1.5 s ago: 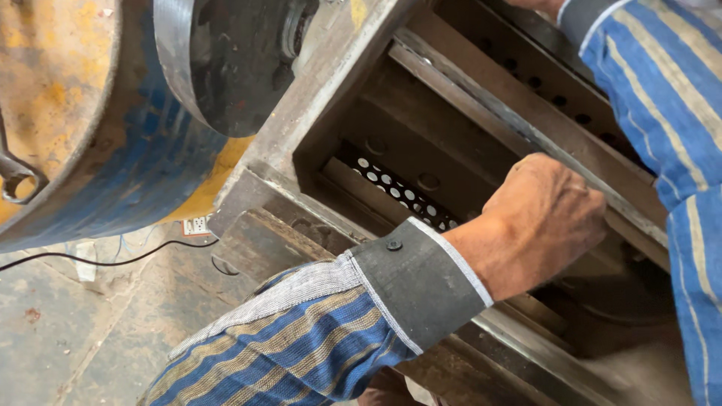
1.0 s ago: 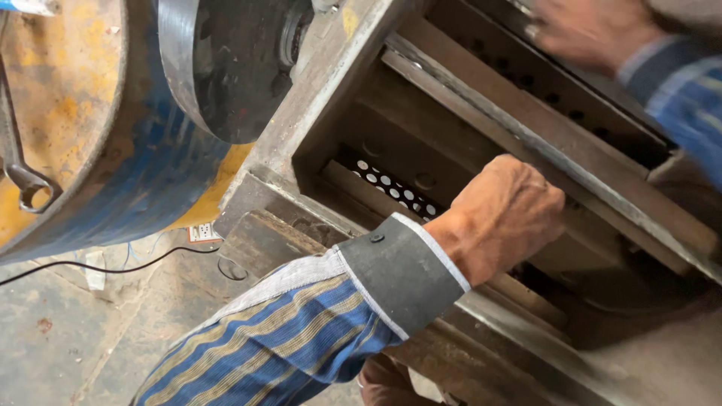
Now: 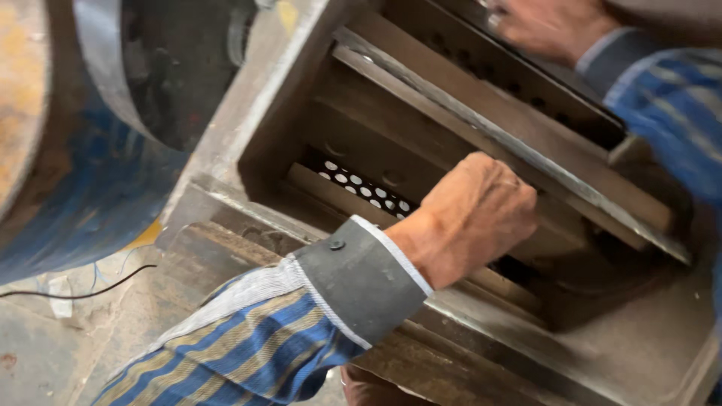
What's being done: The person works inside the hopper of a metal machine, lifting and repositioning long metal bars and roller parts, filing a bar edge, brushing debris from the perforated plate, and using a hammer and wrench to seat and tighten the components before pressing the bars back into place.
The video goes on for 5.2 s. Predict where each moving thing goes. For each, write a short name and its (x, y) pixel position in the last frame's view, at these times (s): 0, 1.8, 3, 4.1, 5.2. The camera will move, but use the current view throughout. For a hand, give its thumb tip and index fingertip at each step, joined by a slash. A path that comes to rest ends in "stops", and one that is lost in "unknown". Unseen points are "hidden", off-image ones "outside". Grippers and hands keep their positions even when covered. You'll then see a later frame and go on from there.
steel knife with a wooden handle: hidden hidden (580, 187) (561, 170) (567, 121)
left hand: (486, 225)/(479, 234) (476, 211)/(479, 216) (585, 85)/(564, 91) (538, 97)/(521, 112) (497, 122)/(489, 107)
right hand: (524, 27)/(525, 16) (433, 22)/(439, 20) (566, 124)/(559, 116) (564, 184)/(540, 194) (561, 120)/(558, 131)

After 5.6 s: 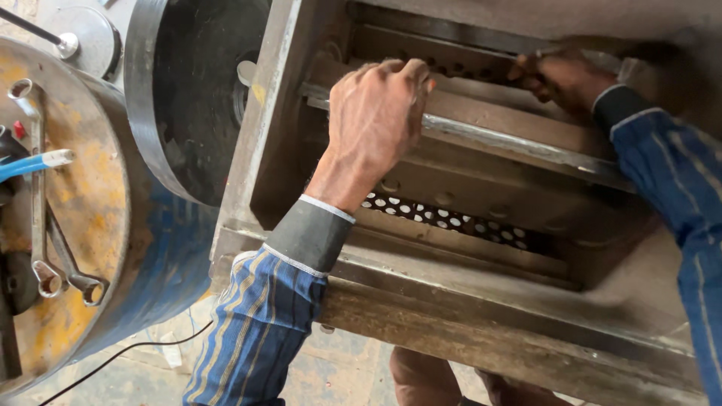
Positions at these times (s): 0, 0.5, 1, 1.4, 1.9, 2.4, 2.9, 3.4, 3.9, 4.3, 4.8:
steel knife with a wooden handle: (514, 58) (495, 53) (487, 53) (478, 51) (479, 48) (464, 42) (442, 30) (446, 39) (415, 24) (407, 21) (405, 15)
left hand: (428, 82)/(415, 82) (427, 112)/(430, 97) (452, 156)/(447, 147) (462, 160)/(465, 155) (459, 165)/(468, 161) (456, 174)/(454, 181) (467, 188)/(449, 180) (463, 190)/(449, 183) (464, 187)/(452, 186) stops
right hand: (512, 59)/(507, 81) (498, 39)/(498, 63) (498, 51)/(494, 66) (482, 47)/(480, 63) (483, 40)/(481, 57) (467, 36)/(464, 47) (449, 30)/(448, 46) (444, 39)/(444, 51) (421, 21)/(435, 44) (414, 13)/(425, 23) (412, 13)/(424, 29)

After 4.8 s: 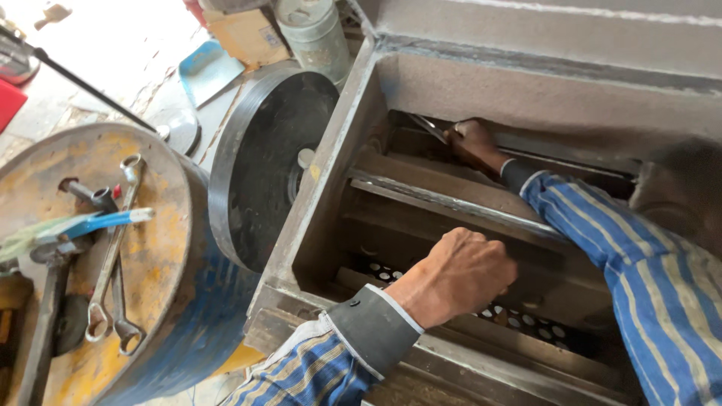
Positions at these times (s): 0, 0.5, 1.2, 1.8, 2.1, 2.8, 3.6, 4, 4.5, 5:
steel knife with a wooden handle: (438, 133) (443, 145) (447, 139) (437, 131) (438, 139) (432, 146) (436, 152) (437, 133) (446, 136) (425, 148)
left hand: (494, 282)/(485, 284) (489, 280)/(481, 282) (476, 283)/(470, 290) (479, 284)/(472, 294) (484, 287)/(480, 292) (476, 291)/(469, 296) (470, 285)/(462, 292) (475, 283)/(469, 288) (474, 282)/(469, 286) (480, 277)/(478, 281)
right hand: (443, 132)/(453, 143) (451, 144)/(460, 147) (452, 146)/(462, 140) (450, 149)/(450, 135) (458, 156)/(452, 140) (460, 163)/(448, 150) (459, 163)/(452, 150) (455, 155)/(458, 148) (454, 152)/(457, 142) (445, 150)/(440, 148)

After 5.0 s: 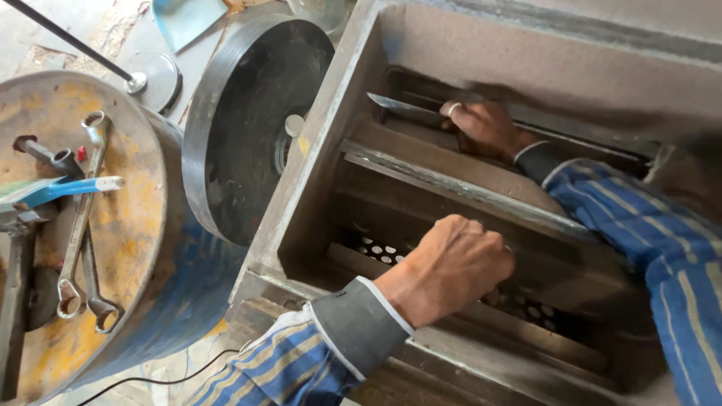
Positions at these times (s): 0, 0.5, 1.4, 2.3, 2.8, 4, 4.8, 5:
steel knife with a wooden handle: (431, 115) (473, 93) (638, 140) (599, 155) (607, 158) (596, 164) (652, 159) outside
left hand: (484, 265)/(482, 270) (453, 162)/(452, 148) (609, 145)/(602, 150) (584, 157)/(580, 158) (589, 163)/(578, 163) (562, 171)/(560, 171) (608, 159)/(623, 152) (687, 166)/(698, 150)
right hand: (453, 119)/(447, 115) (498, 96)/(492, 92) outside outside outside outside outside outside

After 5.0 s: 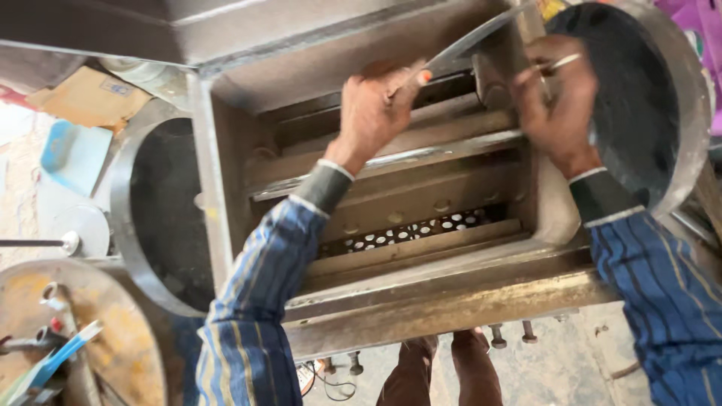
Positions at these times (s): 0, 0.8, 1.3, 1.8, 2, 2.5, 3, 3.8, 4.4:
steel knife with a wooden handle: (438, 61) (469, 73) (473, 89) (468, 94) (416, 120) (407, 98) (421, 88) (340, 110) (379, 96)
left hand: (421, 83)/(422, 69) (492, 240)/(470, 237) (512, 308)/(483, 287) (436, 204)/(437, 211) (485, 241)/(462, 245) (458, 260)/(452, 261) (463, 256)/(458, 259) (473, 257)/(476, 252) (474, 253)/(473, 253)
right hand: (520, 69)/(527, 47) (491, 77)/(501, 78) (490, 94)/(497, 102) (485, 97)/(491, 103) (435, 118)/(439, 119) (427, 111)/(427, 111) (438, 103)/(441, 106) (360, 118)/(352, 111) (317, 113)/(315, 110)

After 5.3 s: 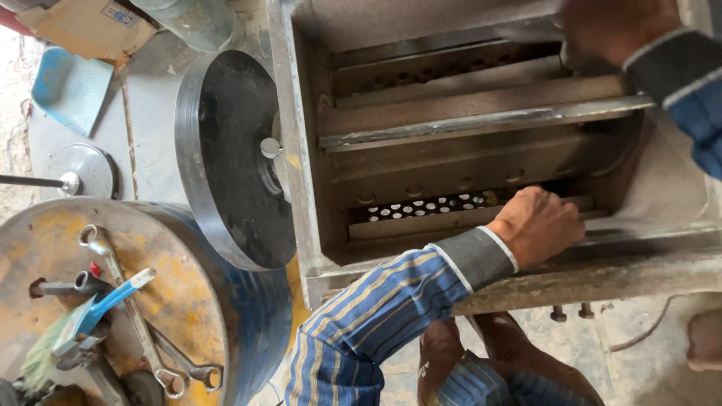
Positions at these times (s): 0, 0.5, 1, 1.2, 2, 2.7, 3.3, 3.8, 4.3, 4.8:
steel knife with a wooden handle: (546, 30) (554, 31) (562, 31) (566, 31) (505, 62) (522, 64) (541, 61) (534, 42) (511, 45) (519, 35)
left hand: (560, 235)/(556, 233) (561, 228)/(555, 230) (556, 234)/(553, 235) (553, 233)/(549, 232) (550, 237)/(546, 239) (553, 237)/(547, 236) (547, 238)/(539, 243) (547, 240)/(539, 245) (550, 246)/(537, 254) (547, 248)/(536, 252)
right hand: (586, 33)/(584, 21) (404, 64)/(396, 55) (583, 35)/(593, 32) (579, 41)/(589, 38) (523, 69)/(528, 65) (546, 59)/(543, 59) (565, 53)/(569, 54) (541, 36)/(546, 29) (513, 56)/(513, 41) (518, 56)/(522, 41)

